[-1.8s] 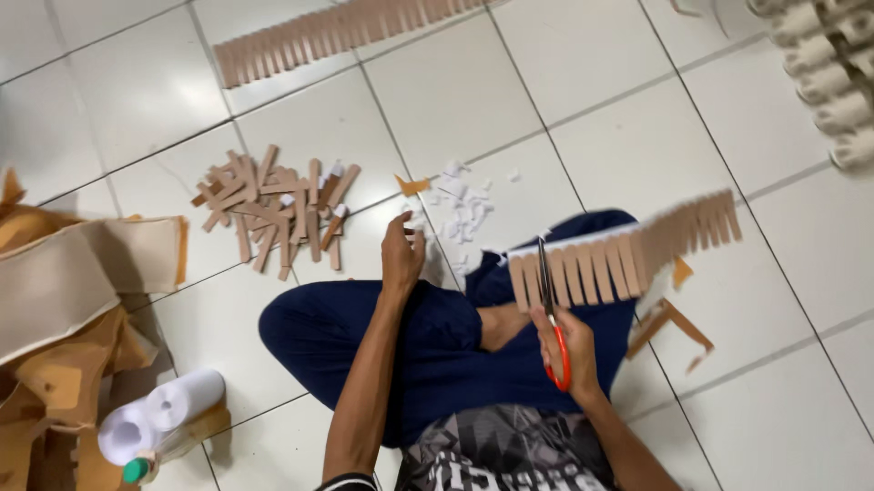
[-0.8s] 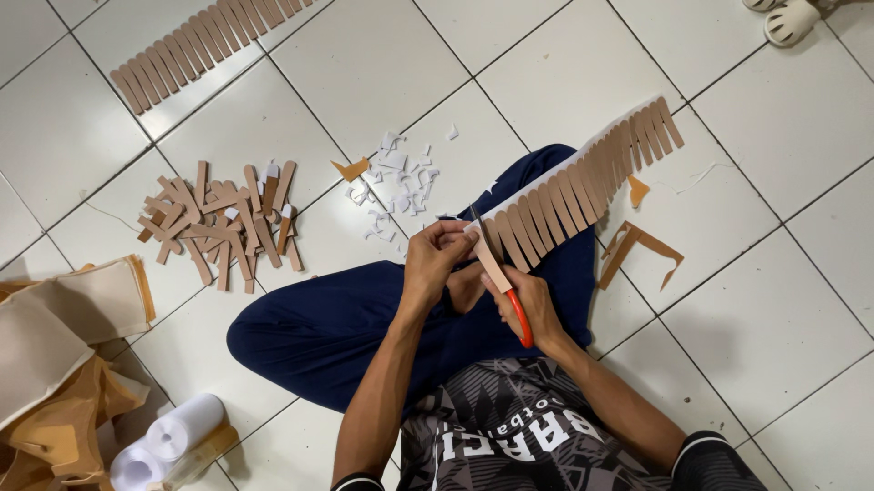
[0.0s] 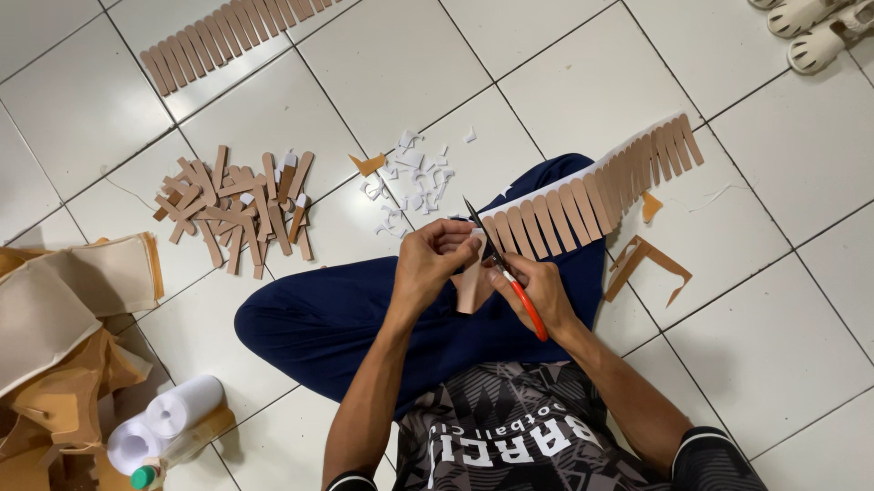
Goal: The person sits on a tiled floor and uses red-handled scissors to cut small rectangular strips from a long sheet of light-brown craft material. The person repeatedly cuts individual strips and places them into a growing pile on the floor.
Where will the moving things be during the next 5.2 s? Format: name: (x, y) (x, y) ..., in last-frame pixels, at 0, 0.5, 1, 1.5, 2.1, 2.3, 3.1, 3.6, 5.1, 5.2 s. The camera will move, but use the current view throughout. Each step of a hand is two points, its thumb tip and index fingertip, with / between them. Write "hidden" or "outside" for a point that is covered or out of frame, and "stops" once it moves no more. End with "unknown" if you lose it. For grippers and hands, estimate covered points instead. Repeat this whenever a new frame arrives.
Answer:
red-handled scissors: (511, 278) (502, 266) (499, 275) (493, 277) (530, 312) (515, 309) (505, 295) (507, 281) (501, 275) (503, 273)
small light-brown strip: (470, 277) (446, 249) (425, 218) (360, 212) (321, 200) stops
small light-brown strip: hidden hidden hidden (493, 241) (490, 255) (481, 259) (488, 270) (474, 281) (424, 207) (417, 208)
left hand: (474, 241)/(471, 230) (470, 233)/(468, 222) (454, 234)/(443, 220) (381, 228)/(374, 213) (477, 222)/(475, 217) (469, 227)/(468, 220) (475, 239)/(472, 230) (475, 246)/(471, 232) (445, 230)/(436, 216) (433, 234)/(425, 219)
right hand: (491, 273)/(491, 267) (478, 260)/(479, 254) (474, 269)/(480, 271) (473, 277)/(477, 279) (513, 305)/(519, 324) (500, 308)/(495, 302) (483, 285)/(490, 297) (485, 277)/(487, 264) (477, 272)/(490, 283) (483, 267)/(491, 272)

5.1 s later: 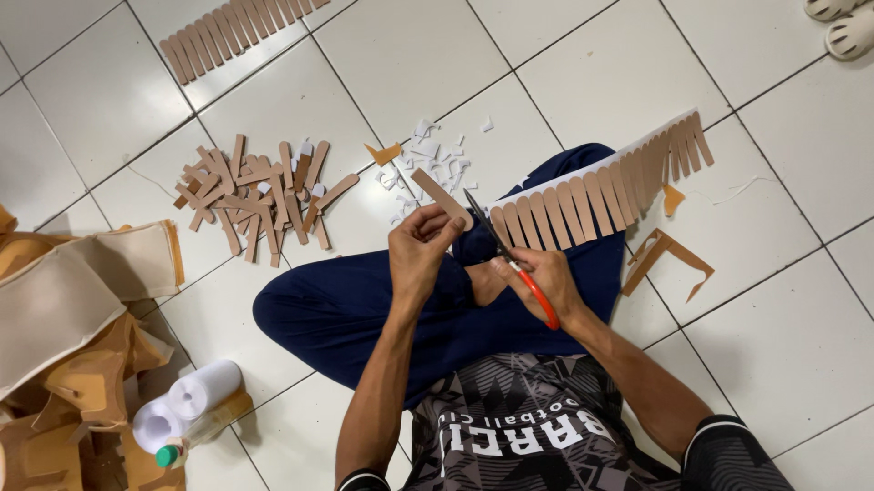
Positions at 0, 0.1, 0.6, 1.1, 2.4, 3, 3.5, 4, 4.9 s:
red-handled scissors: (518, 267) (519, 265) (540, 294) (532, 291) (517, 263) (515, 265) (520, 266) (514, 226) (516, 215)
small light-brown strip: (441, 198) (433, 199) (379, 182) (379, 182) (379, 182) (379, 182) (379, 182) (377, 176) (350, 190)
small light-brown strip: (500, 232) (500, 232) (507, 243) (511, 254) (465, 239) (450, 204) (448, 200) (330, 182) hidden
left hand: (462, 221)/(452, 207) (449, 225)/(441, 210) (499, 215)/(495, 206) (497, 226)/(496, 220) (489, 236)/(479, 211) (475, 222)/(461, 208) (462, 227)/(452, 210) (370, 183)/(358, 166) (343, 180)/(328, 170)
right hand: (493, 264)/(505, 275) (499, 259)/(507, 264) (525, 289)/(524, 298) (508, 281)/(512, 286) (498, 258)/(499, 254) (493, 262)/(499, 264) (499, 262)/(506, 268) (503, 214)/(497, 236) (507, 200)/(496, 222)

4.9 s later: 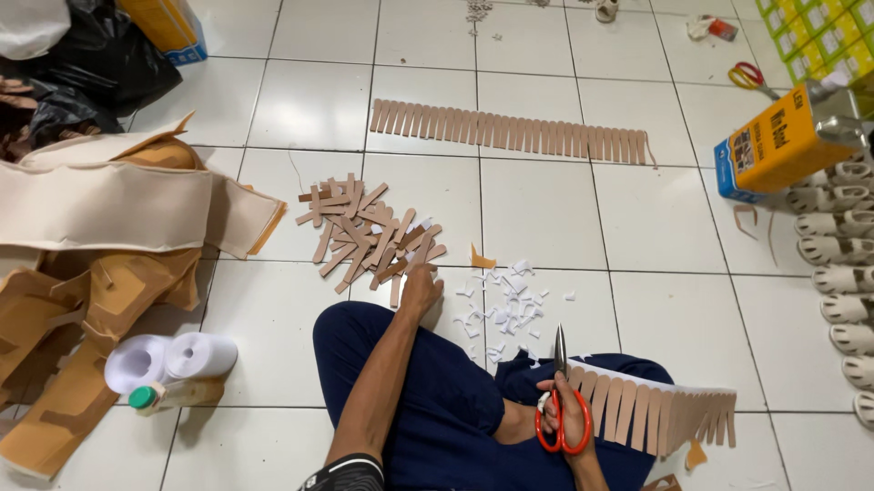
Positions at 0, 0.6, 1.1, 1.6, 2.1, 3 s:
red-handled scissors: (561, 393) (562, 396) (562, 400) (561, 398) (571, 421) (562, 445)
fringed light-brown sheet with white edge: (653, 412) (653, 412) (653, 412) (653, 412) (653, 412) (645, 431)
small light-brown strip: (442, 285) (424, 282) (424, 282) hidden hidden hidden
left hand: (443, 275)/(436, 260) (415, 287)/(406, 280) (396, 251)/(396, 246) (439, 262)/(445, 241) (521, 353)/(516, 329) (545, 396)/(539, 392)
right hand: (562, 375)/(539, 387) (561, 380)/(539, 391) (563, 384)/(539, 393) (560, 377)/(536, 384) (578, 412)/(550, 411) (544, 444)/(552, 443)

